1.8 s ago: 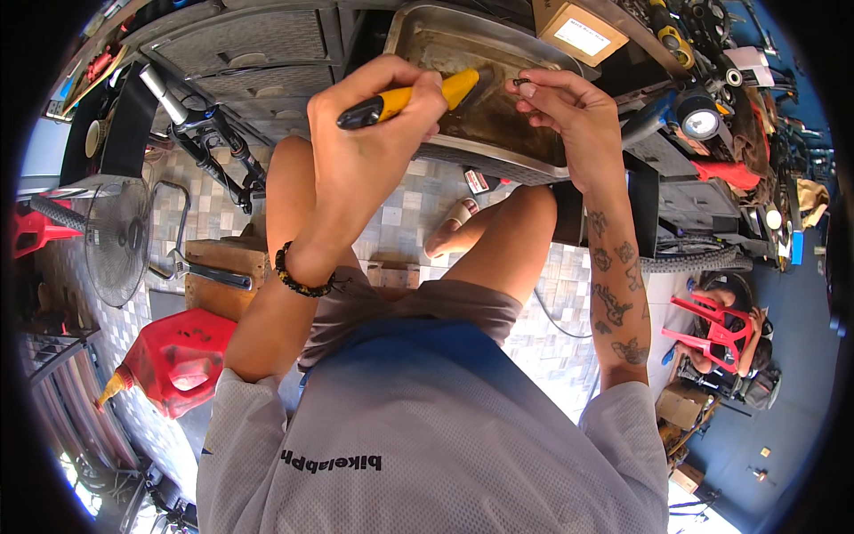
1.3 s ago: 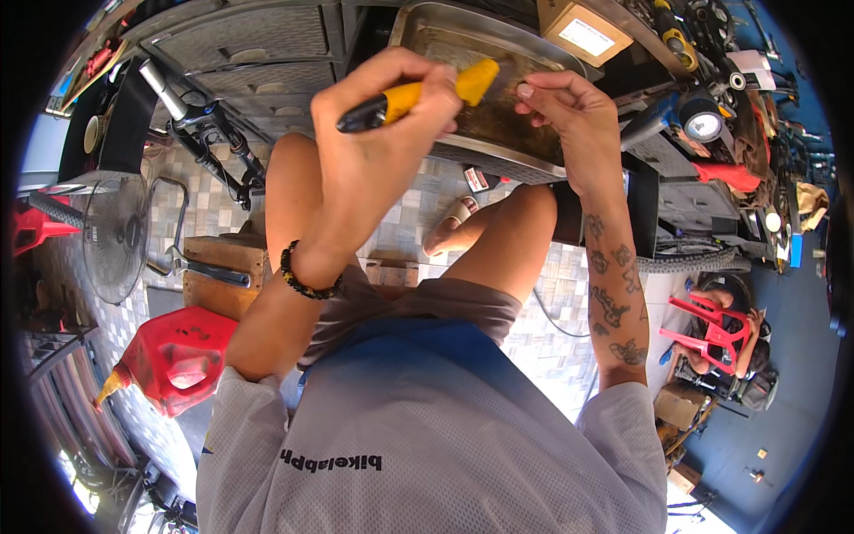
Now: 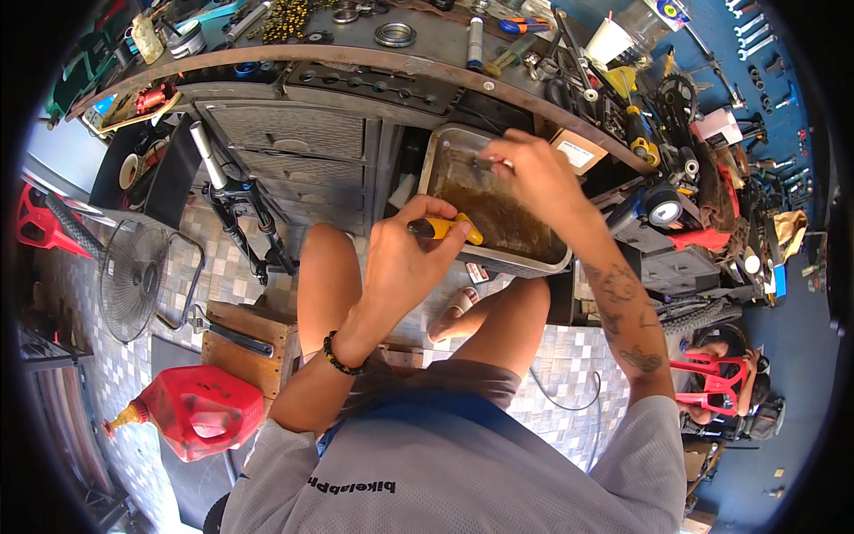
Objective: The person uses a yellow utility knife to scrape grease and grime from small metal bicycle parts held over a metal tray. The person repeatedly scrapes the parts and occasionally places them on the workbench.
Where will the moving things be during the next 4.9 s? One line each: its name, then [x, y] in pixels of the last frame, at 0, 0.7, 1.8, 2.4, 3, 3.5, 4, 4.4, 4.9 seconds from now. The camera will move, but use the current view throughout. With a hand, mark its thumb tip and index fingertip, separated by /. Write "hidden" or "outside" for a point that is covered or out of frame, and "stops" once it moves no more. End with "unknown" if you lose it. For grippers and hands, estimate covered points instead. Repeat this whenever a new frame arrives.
yellow brush with black handle tip: [447, 228] [452, 207] [438, 222] [433, 215] [430, 222] stops
small dark bolt: [482, 159] [503, 176] [470, 162] [487, 45] outside hidden hidden hidden hidden
left hand: [463, 224]/[449, 213] [448, 213]/[453, 192] [443, 230]/[444, 209] [453, 211]/[436, 203] [444, 227]/[423, 212] [442, 232]/[424, 217] [444, 229]/[425, 216] stops
right hand: [500, 166]/[491, 153] [502, 178]/[506, 167] [478, 166]/[475, 152] [496, 49]/[501, 39] outside [428, 2]/[451, 0] [430, 3]/outside outside outside

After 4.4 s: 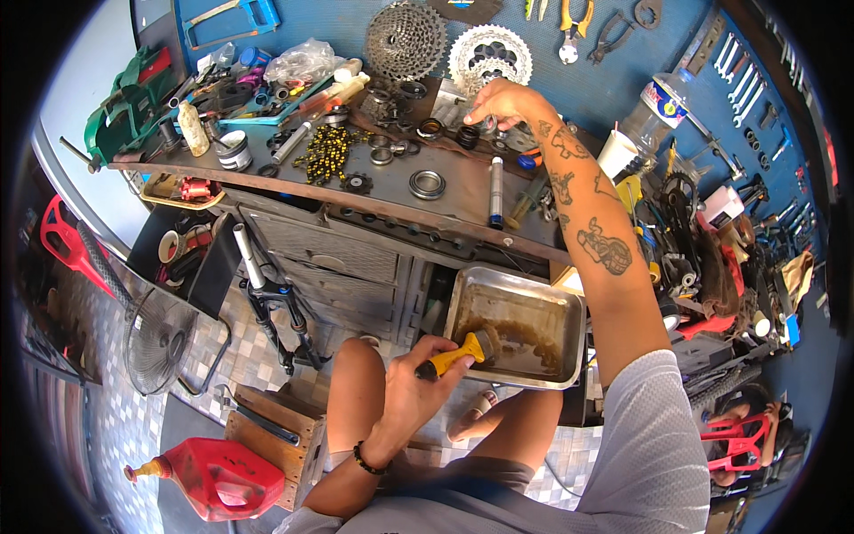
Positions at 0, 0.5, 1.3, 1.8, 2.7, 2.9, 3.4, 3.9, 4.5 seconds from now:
flat grey metal ring: hidden [490, 119] [473, 158] [489, 175] [527, 315] stops
blue notched metal ring: hidden hidden hidden hidden [475, 169] [475, 169] [475, 169] [478, 171] [517, 350]
right hand: [464, 124]/[473, 118] [485, 127]/[485, 117] [475, 167]/[477, 146] [495, 169]/[486, 165] [550, 326]/[538, 311] [559, 324]/[552, 309] [506, 142]/[505, 128] [473, 181]/[478, 155] [513, 358]/[510, 344]

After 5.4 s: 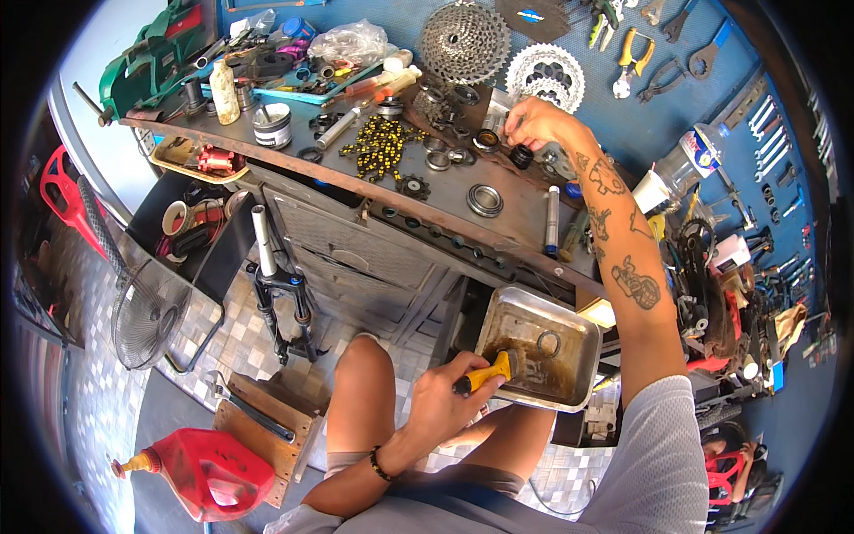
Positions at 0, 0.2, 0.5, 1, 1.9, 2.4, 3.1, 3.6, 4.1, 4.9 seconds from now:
yellow brush with black handle tip: [487, 374] [486, 373] [486, 373] [483, 367] [461, 355] [491, 371] [505, 372] [513, 381] [502, 372] [505, 373]
blue notched metal ring: hidden hidden hidden hidden hidden [519, 348] [538, 345] [536, 340] stops
left hand: [497, 381]/[483, 366] [500, 380]/[484, 365] [494, 380]/[481, 366] [490, 372]/[478, 360] [472, 348]/[463, 345] [505, 370]/[503, 358] [514, 376]/[517, 364] [521, 380]/[522, 372] [514, 371]/[508, 364] [517, 374]/[514, 366]
right hand: [507, 143]/[509, 136] [515, 149]/[513, 141] [522, 147]/[515, 142] [556, 133]/[549, 128] [534, 362]/[541, 344] [522, 352]/[531, 342] [546, 346]/[539, 333] [543, 336]/[541, 327] [540, 334]/[536, 324] [543, 330]/[539, 316]

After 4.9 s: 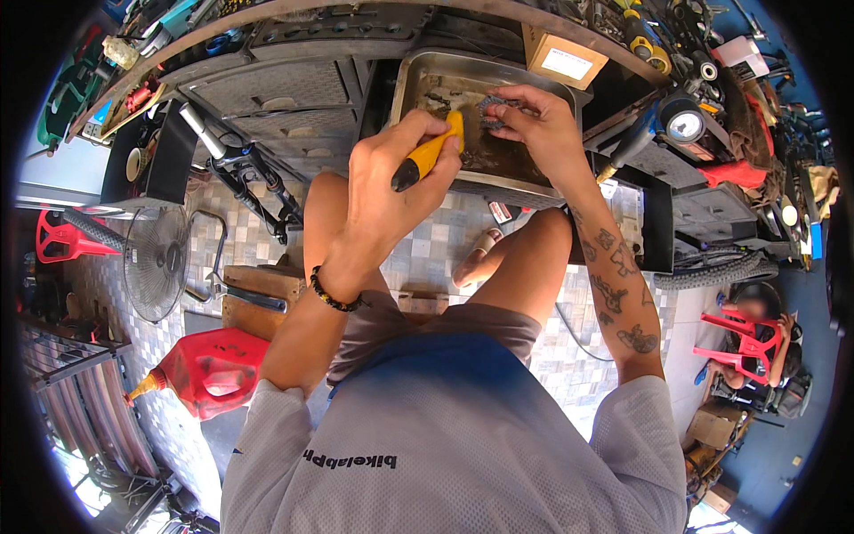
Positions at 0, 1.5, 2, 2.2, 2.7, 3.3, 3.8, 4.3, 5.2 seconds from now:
yellow brush with black handle tip: [435, 147] [438, 147] [452, 142] [451, 141] [429, 130] [455, 147] [448, 149] [448, 150] [418, 136]
blue notched metal ring: [495, 111] [507, 114] [509, 119] [506, 125] [496, 117] [508, 124] stops
left hand: [453, 147]/[443, 136] [455, 149]/[448, 129] [462, 155]/[472, 129] [460, 153]/[469, 124] [448, 133]/[445, 107] [469, 153]/[473, 126] [459, 144]/[452, 130] [454, 129]/[450, 135] [435, 123]/[432, 126]
right hand: [496, 103]/[490, 90] [498, 104]/[493, 95] [502, 133]/[505, 110] [502, 136]/[502, 113] [497, 119]/[485, 100] [504, 122]/[495, 110] [515, 121]/[503, 108] [506, 116]/[494, 103] [499, 128]/[496, 105]

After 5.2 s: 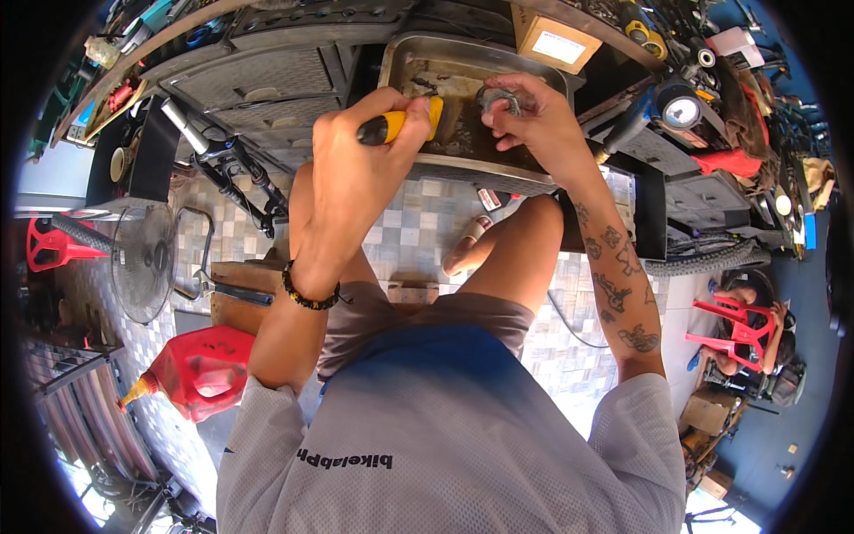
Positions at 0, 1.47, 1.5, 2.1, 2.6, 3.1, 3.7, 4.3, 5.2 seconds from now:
yellow brush with black handle tip: [404, 121] [415, 130] [412, 128] [437, 126] [415, 134] [422, 129] [432, 131] [391, 109] [445, 124]
blue notched metal ring: [499, 103] [498, 111] [495, 109] [490, 113] [487, 103] [480, 109] [478, 108] [484, 95] [495, 107]
left hand: [421, 108]/[418, 111] [424, 124]/[417, 114] [425, 122]/[418, 112] [446, 118]/[443, 105] [431, 125]/[430, 114] [433, 117]/[430, 108] [451, 136]/[450, 114] [406, 98]/[413, 94] [444, 121]/[441, 105]

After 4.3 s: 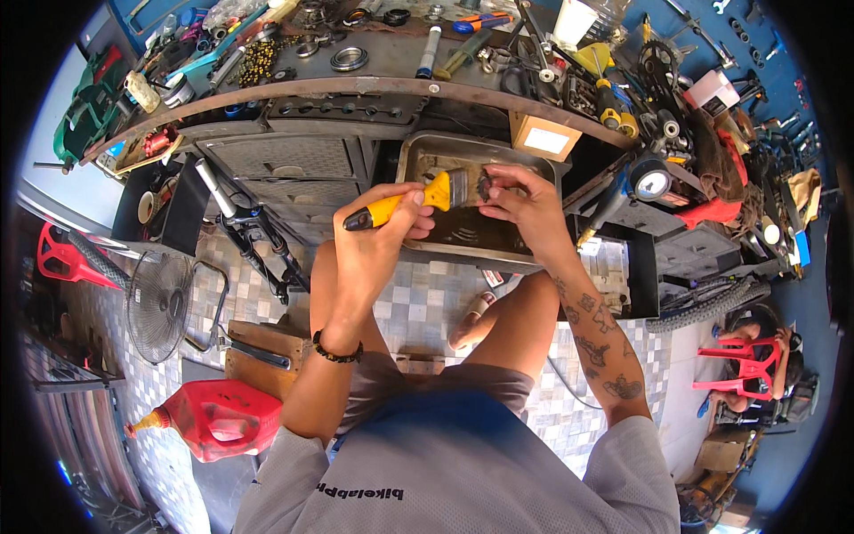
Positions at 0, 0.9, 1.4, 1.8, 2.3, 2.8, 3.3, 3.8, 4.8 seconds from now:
yellow brush with black handle tip: [407, 203] [452, 218] [451, 209] [446, 214] [430, 205] [416, 205] [406, 223] [404, 231] [423, 209]
blue notched metal ring: [484, 186] [494, 196] [495, 203] [494, 196] [495, 191] [484, 184] [509, 176] [483, 112] hidden
left hand: [420, 194]/[425, 190] [451, 216]/[448, 202] [459, 200]/[458, 189] [456, 209]/[450, 200] [436, 197]/[436, 186] [429, 202]/[426, 194] [417, 218]/[415, 209] [414, 225]/[412, 216] [436, 201]/[424, 202]
right hand: [496, 190]/[485, 167] [492, 191]/[485, 183] [500, 199]/[489, 188] [500, 196]/[491, 181] [501, 179]/[493, 171] [499, 189]/[484, 171] [512, 178]/[508, 163] [511, 98]/[499, 91] [483, 204]/[502, 185]

